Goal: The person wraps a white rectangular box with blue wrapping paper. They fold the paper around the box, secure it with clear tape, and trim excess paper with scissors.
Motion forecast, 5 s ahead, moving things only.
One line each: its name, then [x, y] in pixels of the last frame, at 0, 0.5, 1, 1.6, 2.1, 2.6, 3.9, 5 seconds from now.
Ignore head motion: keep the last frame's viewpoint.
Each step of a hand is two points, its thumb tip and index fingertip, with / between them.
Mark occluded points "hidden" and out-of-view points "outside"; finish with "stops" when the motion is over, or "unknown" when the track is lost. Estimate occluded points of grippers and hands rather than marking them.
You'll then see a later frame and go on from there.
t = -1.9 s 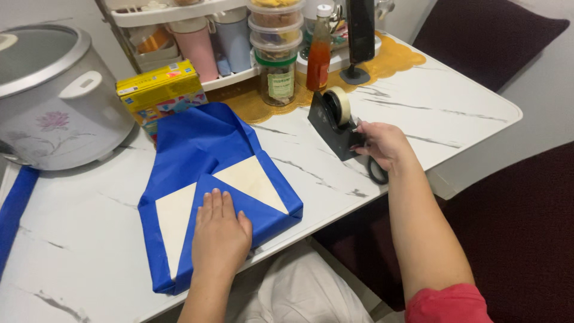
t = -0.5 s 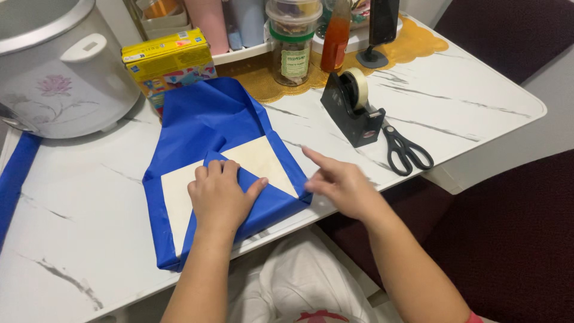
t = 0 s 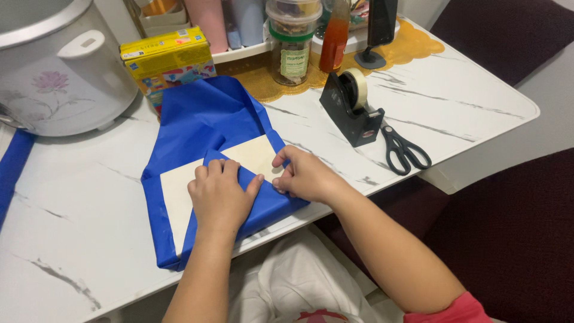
piece of clear tape: hidden hidden hidden hidden hidden hidden [377, 116] [279, 171]
left hand: [261, 179]/[235, 168] [261, 179]/[236, 169] [261, 180]/[236, 169] [260, 179]/[237, 169] [257, 180]/[235, 170] [255, 184]/[238, 168] [254, 184]/[238, 167] [237, 181]/[234, 167]
right hand: [275, 183]/[277, 168] [274, 185]/[278, 169] [274, 185]/[291, 180] [268, 186]/[290, 167] [282, 158]/[293, 156] [372, 108]/[373, 114] [375, 121]/[375, 129] [280, 168]/[274, 148]

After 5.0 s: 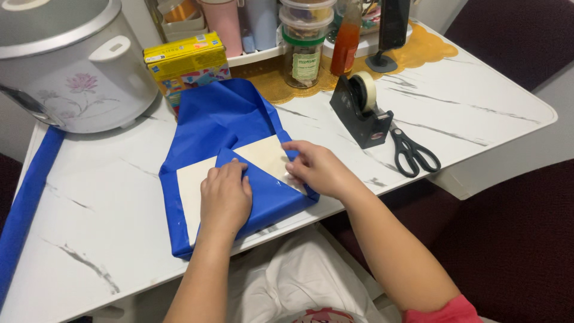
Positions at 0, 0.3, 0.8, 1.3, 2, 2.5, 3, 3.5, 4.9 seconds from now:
white rectangular box: [242, 190] [242, 190] [242, 190] [242, 190] [242, 190] [242, 190] [245, 187] [267, 201] [257, 182]
blue wrapping paper sheet: [233, 160] [233, 160] [233, 160] [233, 160] [233, 160] [233, 160] [235, 159] [215, 200] [194, 200]
piece of clear tape: [286, 170] [261, 162] [247, 160] [244, 159] [247, 157] [249, 161] hidden hidden hidden
left hand: [246, 179]/[243, 166] [246, 179]/[234, 157] [246, 181]/[226, 153] [246, 180]/[228, 154] [247, 181]/[230, 155] [245, 180]/[236, 160] [177, 176]/[165, 162] [238, 266]/[216, 231] [254, 214]/[228, 188]
right hand: [288, 167]/[283, 148] [262, 161]/[263, 148] [250, 157]/[255, 146] [249, 160]/[258, 154] [246, 157]/[274, 153] [280, 152]/[287, 147] [318, 213]/[324, 185] [321, 180]/[318, 165] [375, 106]/[376, 112]

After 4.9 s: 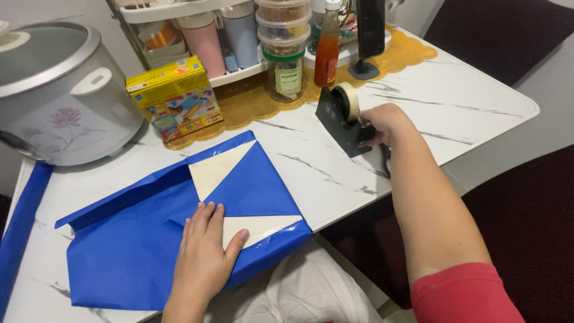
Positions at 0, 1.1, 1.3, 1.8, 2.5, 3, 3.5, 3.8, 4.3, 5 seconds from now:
piece of clear tape: hidden [370, 138] [320, 178] [282, 210] stops
left hand: [244, 231]/[217, 207] [247, 230]/[236, 205] [266, 227]/[256, 207] [270, 232]/[260, 207] [272, 230]/[261, 204] [286, 242]/[276, 207] [284, 235]/[257, 199] stops
right hand: [359, 113]/[361, 118] [372, 140]/[372, 139] [325, 179]/[322, 175] [280, 205]/[269, 179] [278, 210]/[280, 178] [283, 212]/[278, 181] [322, 168]/[322, 150] [368, 115]/[370, 112] [358, 109]/[360, 118] [369, 128]/[367, 131]

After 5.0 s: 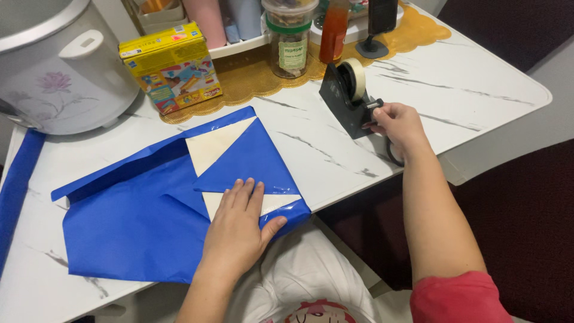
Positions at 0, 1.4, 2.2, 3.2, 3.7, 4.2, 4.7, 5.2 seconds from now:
piece of clear tape: [373, 108] [223, 187] [202, 180] [195, 186] [169, 192] [189, 186] [201, 182] [207, 181]
left hand: [284, 218]/[258, 184] [236, 227]/[197, 184] [223, 216]/[202, 189] [192, 187]/[202, 185] [165, 193]/[173, 193] [180, 190]/[183, 191] [191, 182]/[193, 186] [202, 181]/[203, 185]
right hand: [376, 111]/[374, 115] [229, 186]/[223, 167] [204, 176]/[200, 160] [192, 188]/[173, 163] [195, 174]/[200, 160] [199, 182]/[209, 162] [208, 166]/[213, 161] [210, 166]/[213, 161]

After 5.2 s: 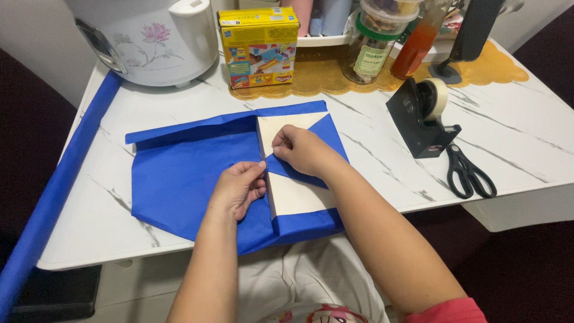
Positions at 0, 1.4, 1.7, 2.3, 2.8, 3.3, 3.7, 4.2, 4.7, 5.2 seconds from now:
piece of clear tape: hidden hidden hidden hidden hidden [444, 136] [448, 140] [366, 170] [303, 184] [297, 183]
left hand: [263, 163]/[261, 167] [265, 166]/[261, 160] [293, 181]/[258, 152] [334, 211]/[301, 170] [323, 203]/[299, 176] [320, 201]/[298, 176] [316, 202]/[297, 175] [283, 199]/[273, 163] stops
right hand: [276, 152]/[279, 147] [271, 158]/[274, 145] [313, 140]/[309, 125] [452, 126]/[443, 135] [442, 121]/[438, 126] [443, 143]/[438, 144] [449, 145]/[448, 145] [361, 171]/[357, 161] [303, 181]/[298, 149] [299, 185]/[299, 148]

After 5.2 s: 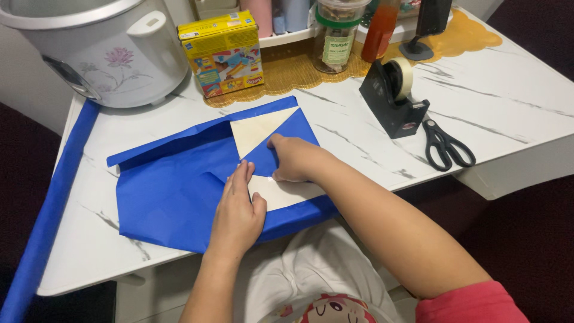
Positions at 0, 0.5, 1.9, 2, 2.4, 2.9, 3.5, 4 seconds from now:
black tape dispenser: [394, 99] [394, 99] [391, 102] [392, 102] [383, 108] [378, 113] stops
piece of clear tape: [271, 178] [275, 176] [298, 180] [298, 180] hidden hidden hidden hidden
piece of clear tape: hidden hidden hidden hidden hidden hidden [381, 126] [346, 168]
left hand: [255, 194]/[241, 162] [281, 200]/[272, 174] [314, 209]/[282, 160] stops
right hand: [275, 179]/[271, 143] [279, 180]/[283, 138] [405, 100]/[403, 106] [407, 98]/[404, 105] [399, 106]/[396, 113] [388, 113]/[385, 118] [379, 132]/[375, 139] [355, 166]/[350, 169]

